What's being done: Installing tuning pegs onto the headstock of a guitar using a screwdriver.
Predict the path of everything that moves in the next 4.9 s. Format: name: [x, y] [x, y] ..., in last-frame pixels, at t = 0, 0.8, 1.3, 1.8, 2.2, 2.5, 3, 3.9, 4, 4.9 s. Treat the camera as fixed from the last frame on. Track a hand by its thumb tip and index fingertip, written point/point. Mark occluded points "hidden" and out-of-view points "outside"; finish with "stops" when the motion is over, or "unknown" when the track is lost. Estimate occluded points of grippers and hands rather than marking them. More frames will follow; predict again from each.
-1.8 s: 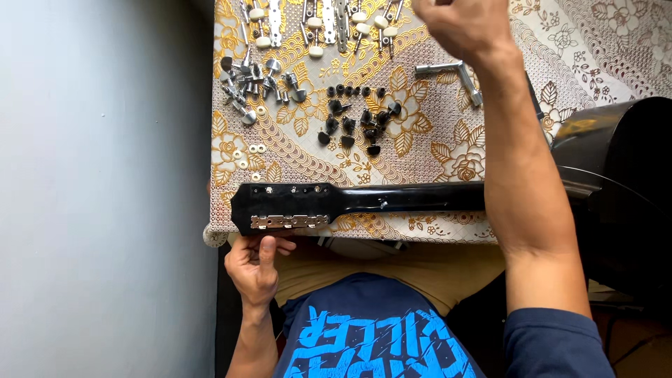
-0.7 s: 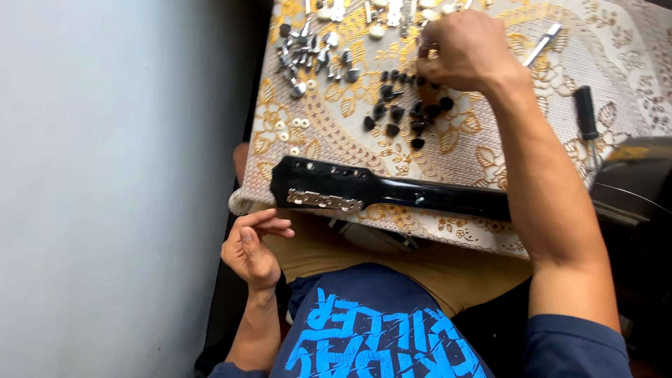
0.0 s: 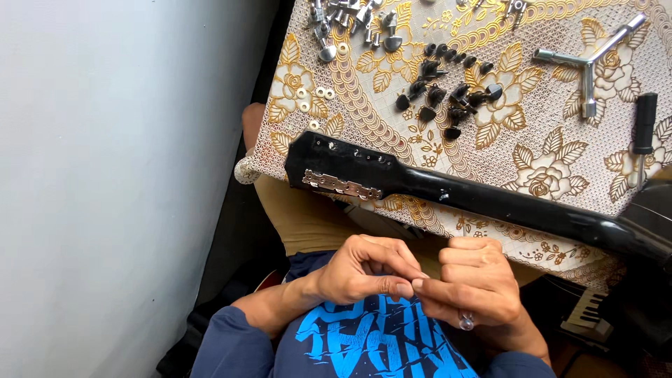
clear-handled screwdriver with red collar: [465, 318] [490, 291] [462, 284] [444, 276] [407, 248] [406, 247] [404, 238] [376, 217] [372, 215] [356, 206]
small brass screw: hidden [374, 244] [378, 249] [371, 238] [339, 214] [339, 210] [337, 204] [306, 189] [304, 188] [299, 183]
left hand: [408, 292]/[419, 278] [369, 247]/[372, 243] [373, 249]/[375, 244] [367, 240]/[370, 237] [338, 218]/[350, 218] [336, 218]/[349, 215] [338, 221]/[356, 216] [308, 188]/[307, 168] [307, 188]/[306, 171] [298, 184]/[302, 176]
right hand: [414, 296]/[409, 281] [533, 339]/[490, 299] [500, 322]/[470, 297] [471, 306]/[452, 293] [425, 282]/[408, 267] [431, 279]/[413, 264] [423, 270]/[407, 255] [404, 248]/[386, 232] [397, 245]/[380, 230] [375, 229]/[360, 215]

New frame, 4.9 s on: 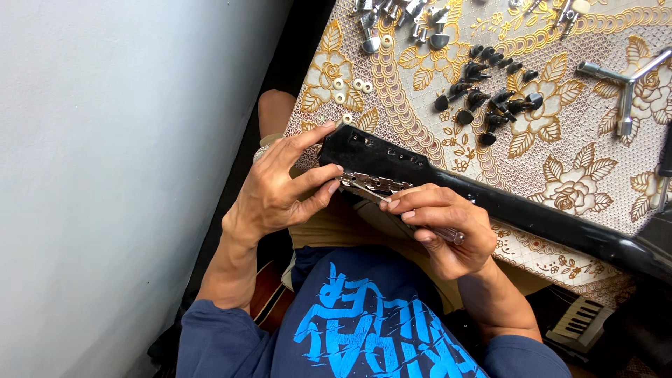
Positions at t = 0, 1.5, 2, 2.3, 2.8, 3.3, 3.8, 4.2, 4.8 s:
clear-handled screwdriver with red collar: [403, 209] [382, 216] hidden hidden hidden [383, 200] [371, 196] [366, 194] [364, 198]
small brass screw: [344, 180] [345, 186] [344, 188] [348, 193] [359, 185] [370, 177] [357, 177] [352, 179] [350, 186]
right hand: [423, 235]/[405, 219] [365, 224]/[354, 207] [364, 208]/[349, 204] [377, 220]/[340, 192] [392, 246]/[352, 210] [379, 222]/[398, 224] [381, 218]/[380, 208] [376, 218]/[386, 218] [357, 219]/[396, 219]

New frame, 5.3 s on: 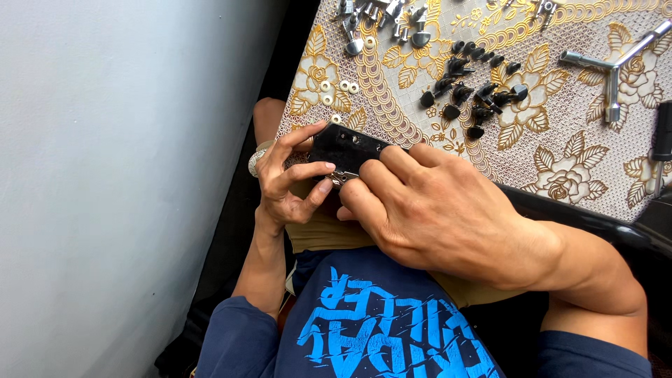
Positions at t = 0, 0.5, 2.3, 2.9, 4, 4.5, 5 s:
clear-handled screwdriver with red collar: [344, 185] hidden outside [505, 282] [487, 264] [481, 267] [478, 262]
left hand: [327, 177]/[331, 166] [328, 176]/[332, 167] [293, 192]/[285, 145] [418, 254]/[423, 246] [414, 239]/[416, 241] stops
right hand: [335, 206]/[378, 202] [337, 209]/[380, 194] outside [472, 223]/[474, 222] [497, 274]/[483, 258] [490, 275]/[475, 259] [484, 267]/[469, 258]

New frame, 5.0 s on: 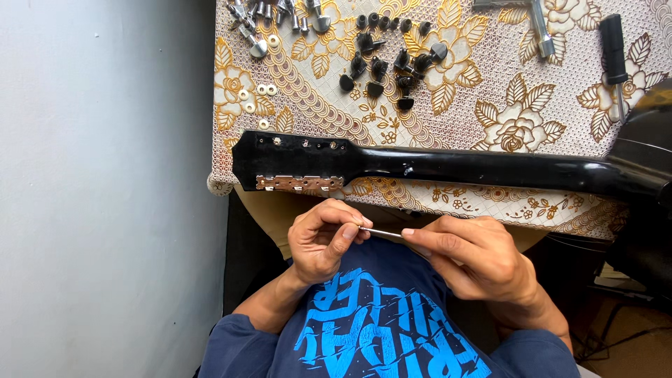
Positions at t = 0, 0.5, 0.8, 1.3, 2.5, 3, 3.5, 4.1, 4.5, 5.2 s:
clear-handled screwdriver with red collar: [416, 237] [415, 234] [409, 233] hidden [385, 181] [392, 178] [401, 176] [455, 194] [471, 215] [448, 228]
small brass screw: [360, 227] [361, 223] [367, 222] hidden hidden hidden hidden hidden hidden [383, 223]
left hand: [355, 227]/[358, 226] [357, 224]/[361, 223] [365, 225]/[368, 224] [362, 214]/[368, 218] [335, 193]/[336, 189] [337, 192]/[337, 190] [345, 198]/[341, 195] [369, 190]/[370, 187] [379, 211]/[379, 207] [376, 221]/[378, 219]
right hand: [423, 241]/[405, 236] [423, 237]/[405, 233] [422, 238]/[397, 230] [409, 228]/[368, 215] [380, 209]/[345, 179] [361, 202]/[359, 189] [423, 186]/[410, 181] [449, 202]/[490, 174] [476, 220]/[528, 190] [452, 242]/[503, 229]

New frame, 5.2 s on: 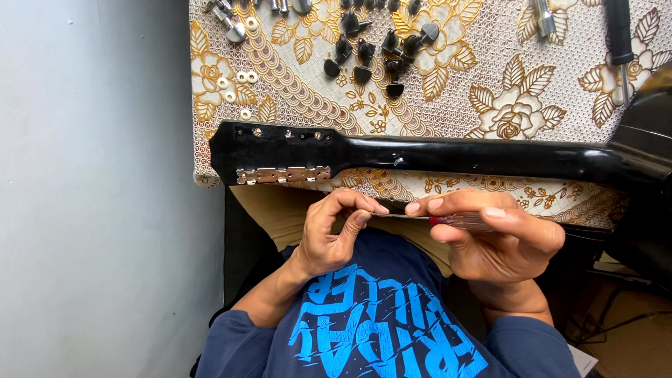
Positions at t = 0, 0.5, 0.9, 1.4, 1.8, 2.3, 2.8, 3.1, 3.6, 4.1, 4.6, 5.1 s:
clear-handled screwdriver with red collar: [439, 220] [419, 244] [390, 227] [367, 205] [342, 195] [327, 190] [317, 181] [324, 202] [315, 191] [325, 190] [327, 191] [338, 191]
small brass screw: [373, 214] [361, 212] [354, 199] [340, 183] [326, 174] [315, 169] [299, 170] [299, 170] [299, 169] [299, 168] [300, 168] [307, 163]
left hand: [365, 213]/[369, 210] [359, 214]/[362, 210] [352, 200]/[362, 199] [335, 205]/[348, 175] [318, 206]/[331, 180] [315, 210]/[342, 168] [319, 198]/[322, 182] [328, 174]/[336, 192] [327, 173]/[336, 196] [317, 177]/[338, 206] [309, 169]/[335, 201] [307, 170]/[336, 205]
right hand: [444, 235]/[496, 222] [423, 250]/[449, 260] [404, 253]/[417, 257] [384, 232]/[402, 243] [353, 223]/[361, 232] [338, 214]/[337, 219] [331, 206]/[318, 201] [352, 236]/[325, 227] [343, 225]/[324, 220] [348, 230]/[339, 211] [354, 236]/[331, 209] [329, 210]/[367, 204]

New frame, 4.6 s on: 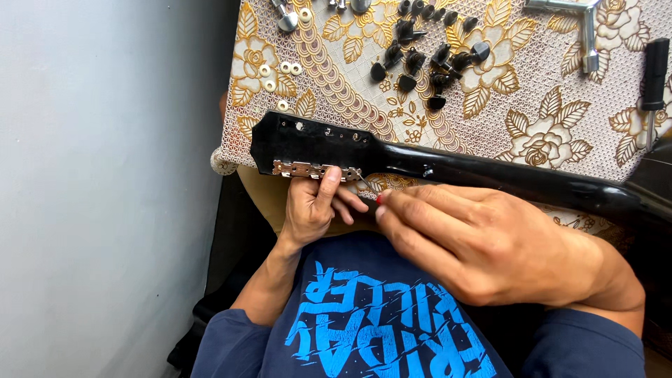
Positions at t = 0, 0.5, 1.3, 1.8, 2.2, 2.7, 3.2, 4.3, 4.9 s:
right hand: [409, 248]/[380, 218] [372, 217]/[409, 216] [378, 206]/[406, 196] [386, 209]/[404, 217] [397, 213]/[403, 206] [393, 214]/[403, 212] [381, 211]/[415, 210] [374, 215]/[413, 210] [393, 218]/[401, 219]

